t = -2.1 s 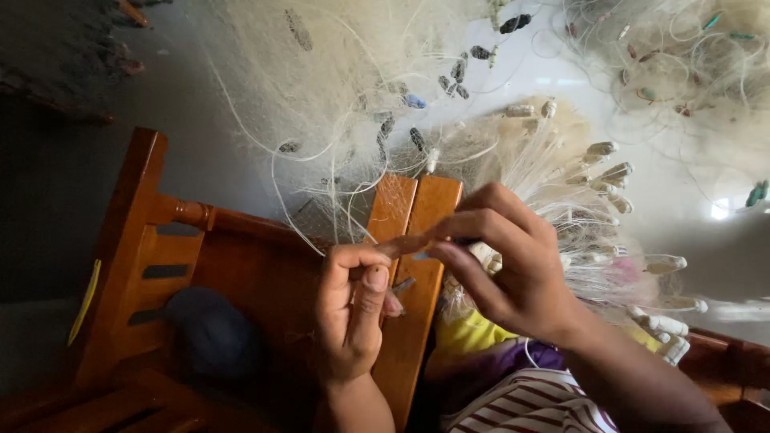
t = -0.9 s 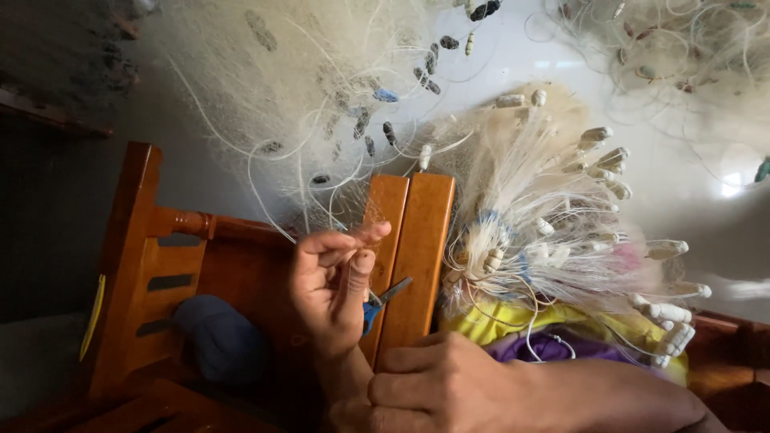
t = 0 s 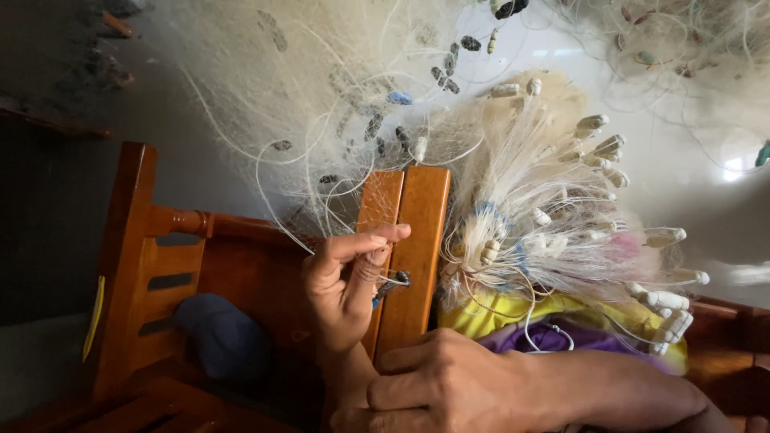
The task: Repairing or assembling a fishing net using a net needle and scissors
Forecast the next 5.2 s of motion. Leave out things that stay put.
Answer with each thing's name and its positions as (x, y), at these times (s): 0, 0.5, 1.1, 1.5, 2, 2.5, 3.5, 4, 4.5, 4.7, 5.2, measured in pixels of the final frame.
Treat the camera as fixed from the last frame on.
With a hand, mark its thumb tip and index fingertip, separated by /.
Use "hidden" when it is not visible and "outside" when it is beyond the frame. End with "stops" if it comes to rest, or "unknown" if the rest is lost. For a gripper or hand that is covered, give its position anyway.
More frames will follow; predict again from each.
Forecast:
blue net needle: hidden hidden (362, 215) (318, 216) (355, 223) (393, 231) (375, 190) (363, 285) (400, 285) (415, 284) (468, 192)
translucent fishing net with sinkers: (327, 114) (305, 122) (247, 122) (240, 112) (263, 100) (299, 107) (258, 99) (217, 80) (225, 67) (234, 71) (278, 73)
left hand: (378, 252)/(380, 247) (359, 268)/(366, 266) (323, 255)/(334, 250) (315, 236)/(329, 233) (331, 233)/(340, 224) (353, 238)/(365, 231) (330, 221)/(331, 217) (323, 204)/(327, 194) (353, 211)/(354, 204) (357, 230)/(345, 219) (365, 228)/(382, 196)
right hand: (374, 425)/(353, 417) (383, 407)/(359, 397) (357, 215)/(367, 208) (327, 205)/(328, 204) (357, 314)/(374, 303) (402, 217)/(382, 208) (349, 223)/(341, 222) (314, 306)/(302, 280) (355, 295)/(343, 288) (375, 294)/(373, 292) (440, 208)/(430, 201)

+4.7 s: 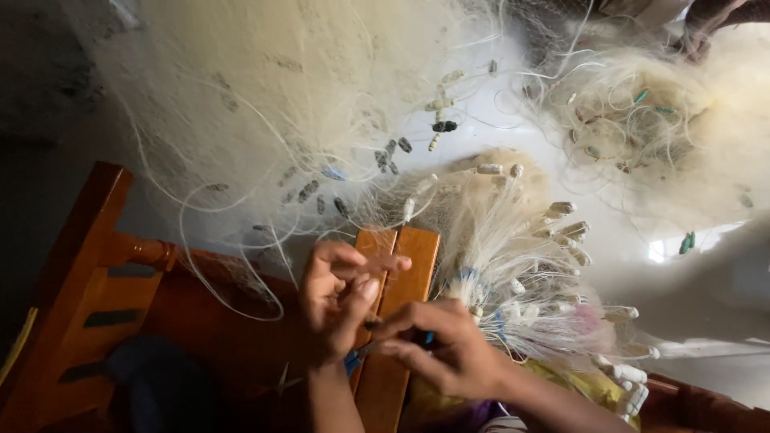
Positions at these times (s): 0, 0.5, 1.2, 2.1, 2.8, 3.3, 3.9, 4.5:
blue net needle: (423, 338) (473, 256) (502, 264) (457, 268) (384, 319) (377, 403) (374, 364) hidden
blue-handled scissors: (357, 356) (357, 356) (357, 356) (357, 356) (357, 356) (357, 356) (357, 356) (319, 350)
translucent fishing net with sinkers: (283, 126) (322, 134) (371, 138) (348, 141) (319, 160) (313, 169) (300, 142) (256, 130)
left hand: (372, 281)/(360, 270) (391, 282)/(396, 252) (404, 273)/(406, 264) (345, 302)/(341, 294) (311, 331)/(307, 325) (273, 333)/(266, 319) (255, 303)/(259, 301) (242, 255)/(244, 250)
right hand: (386, 345)/(381, 343) (447, 267)/(437, 260) (460, 274)/(459, 265) (447, 269)/(434, 238) (407, 317)/(399, 308) (381, 389)/(359, 373) (370, 368)/(365, 344) (374, 331)/(370, 343)

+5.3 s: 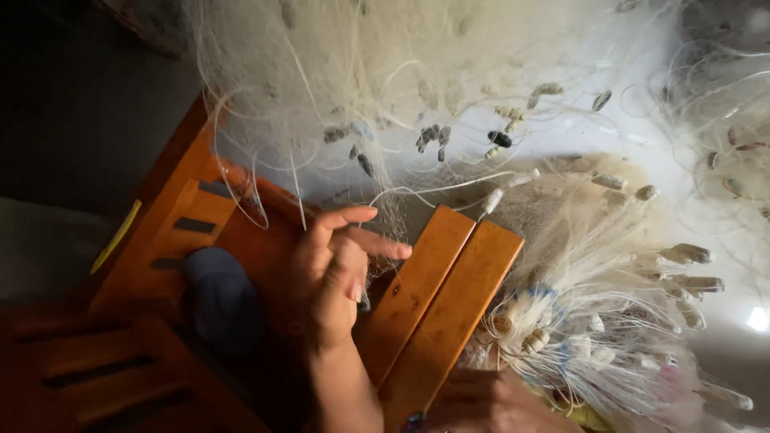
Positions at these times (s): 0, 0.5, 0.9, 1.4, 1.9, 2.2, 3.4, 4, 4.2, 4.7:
blue net needle: hidden hidden hidden hidden hidden hidden (497, 372) (503, 380) (504, 381) (434, 404)
translucent fishing net with sinkers: (355, 84) (380, 87) (413, 96) (464, 104) (467, 108) (453, 113) (439, 116) (460, 127) (458, 125) (430, 136)
left hand: (355, 245)/(361, 217) (376, 247)/(379, 229) (365, 269)/(379, 252) (412, 249)/(407, 237) (343, 287)/(344, 273) (330, 313)/(336, 288) (414, 338)/(419, 313) (430, 346)/(438, 318) (431, 344)/(438, 313) (360, 310)/(384, 263)
right hand: (459, 422)/(442, 407) outside outside outside outside outside (438, 361)/(440, 324) (447, 355)/(445, 319) (452, 351)/(448, 318) (421, 388)/(420, 382)

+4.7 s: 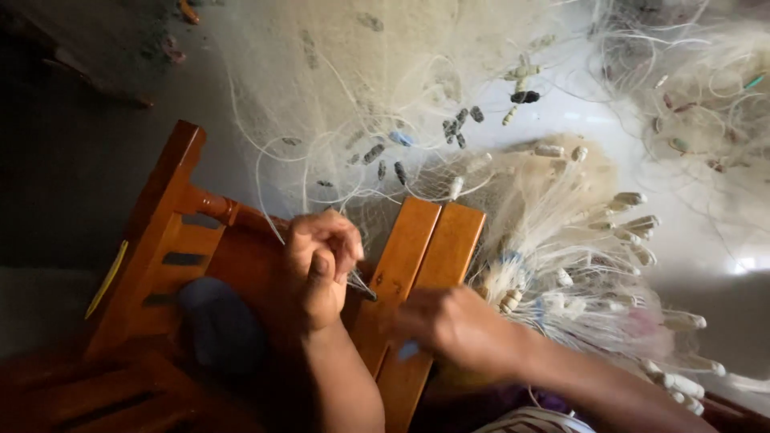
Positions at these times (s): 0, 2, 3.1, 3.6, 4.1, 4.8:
blue net needle: (408, 350) (404, 252) (335, 320) (384, 281) (442, 235) (409, 321)
translucent fishing net with sinkers: (355, 114) (340, 123) (323, 94) (331, 92) (362, 103) (393, 110)
left hand: (321, 262)/(340, 227) (345, 250)/(343, 243) (358, 270)/(340, 259) (355, 265)/(367, 263) (379, 262)/(385, 266) (392, 251)/(398, 255)
right hand: (396, 339)/(393, 333) (424, 239)/(396, 200) (341, 401)/(332, 392) (364, 393)/(346, 382) (449, 238)/(455, 235) (431, 316)/(434, 307)

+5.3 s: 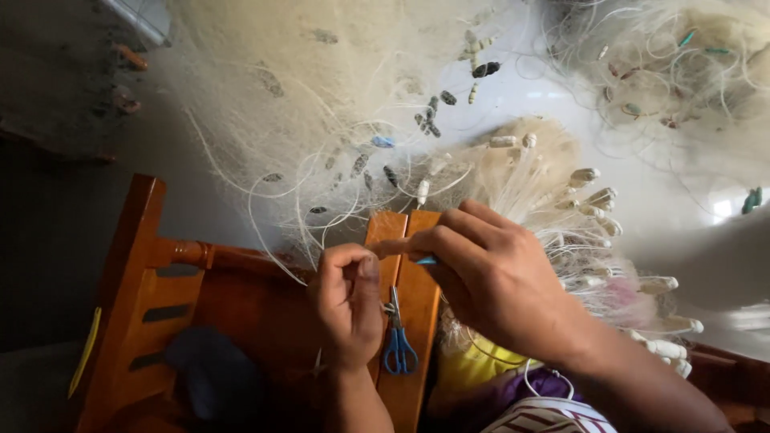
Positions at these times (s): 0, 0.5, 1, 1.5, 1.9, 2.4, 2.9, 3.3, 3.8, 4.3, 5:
blue net needle: (425, 260) (386, 382) (390, 395) (415, 404) (406, 404) (402, 247) (386, 247) (395, 245) (420, 388) (437, 327) (460, 278)
translucent fishing net with sinkers: (327, 126) (317, 131) (312, 138) (332, 134) (351, 135) (343, 142) (335, 140) (331, 140) (333, 132) (341, 133) (353, 141)
left hand: (368, 266)/(368, 264) (365, 267)/(355, 263) (367, 266)/(360, 259) (382, 270)/(380, 263) (388, 281)/(384, 263) (370, 272)/(385, 286) (350, 274)/(369, 285) (351, 271)/(367, 287) (357, 279)/(398, 269) (365, 282)/(381, 283) (341, 293)/(353, 294)
right hand: (418, 258)/(406, 257) (383, 350)/(373, 338) (385, 367)/(363, 338) (404, 374)/(382, 346) (391, 388)/(384, 355) (410, 238)/(398, 227) (400, 226)/(390, 237) (393, 294)/(360, 268) (426, 378)/(414, 376) (414, 303)/(400, 294) (480, 324)/(432, 306)

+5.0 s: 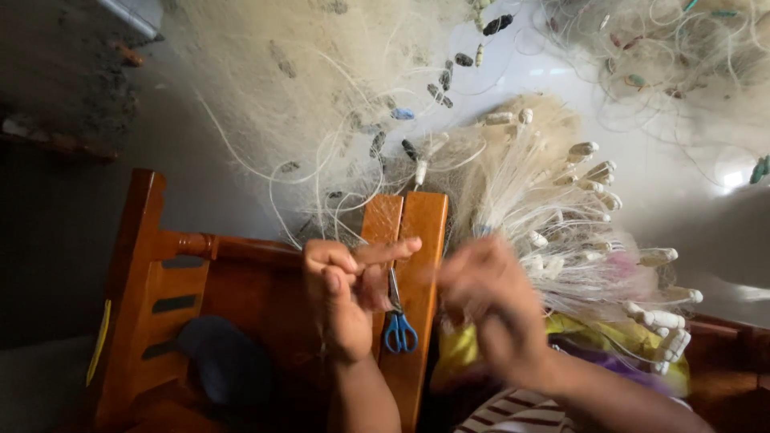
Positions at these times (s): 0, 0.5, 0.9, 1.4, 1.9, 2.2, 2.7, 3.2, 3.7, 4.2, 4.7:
blue net needle: (454, 257) (468, 231) (462, 239) (437, 212) (447, 224) (457, 225) (461, 227) (470, 222) (533, 181) (506, 187) (497, 188)
translucent fishing net with sinkers: (339, 120) (325, 122) (305, 129) (287, 123) (296, 125) (314, 126) (338, 131) (321, 140) (321, 158) (324, 163) (370, 117)
left hand: (333, 274)/(347, 276) (403, 276)/(366, 262) (421, 271)/(377, 265) (374, 257)/(328, 249) (374, 258)/(379, 232) (357, 249)/(365, 244) (382, 258)/(363, 238) (392, 253)/(366, 228) (401, 285)/(389, 262) (411, 310)/(413, 285) (433, 304)/(418, 275)
right hand: (472, 301)/(426, 285) (432, 247)/(433, 244) (427, 259)/(431, 253) (394, 222)/(382, 216) (421, 224)/(414, 220) (434, 225)/(427, 222) (437, 229)/(430, 227) (455, 215)/(454, 217) (511, 187)/(507, 180) (483, 181)/(480, 183) (469, 180)/(469, 182)

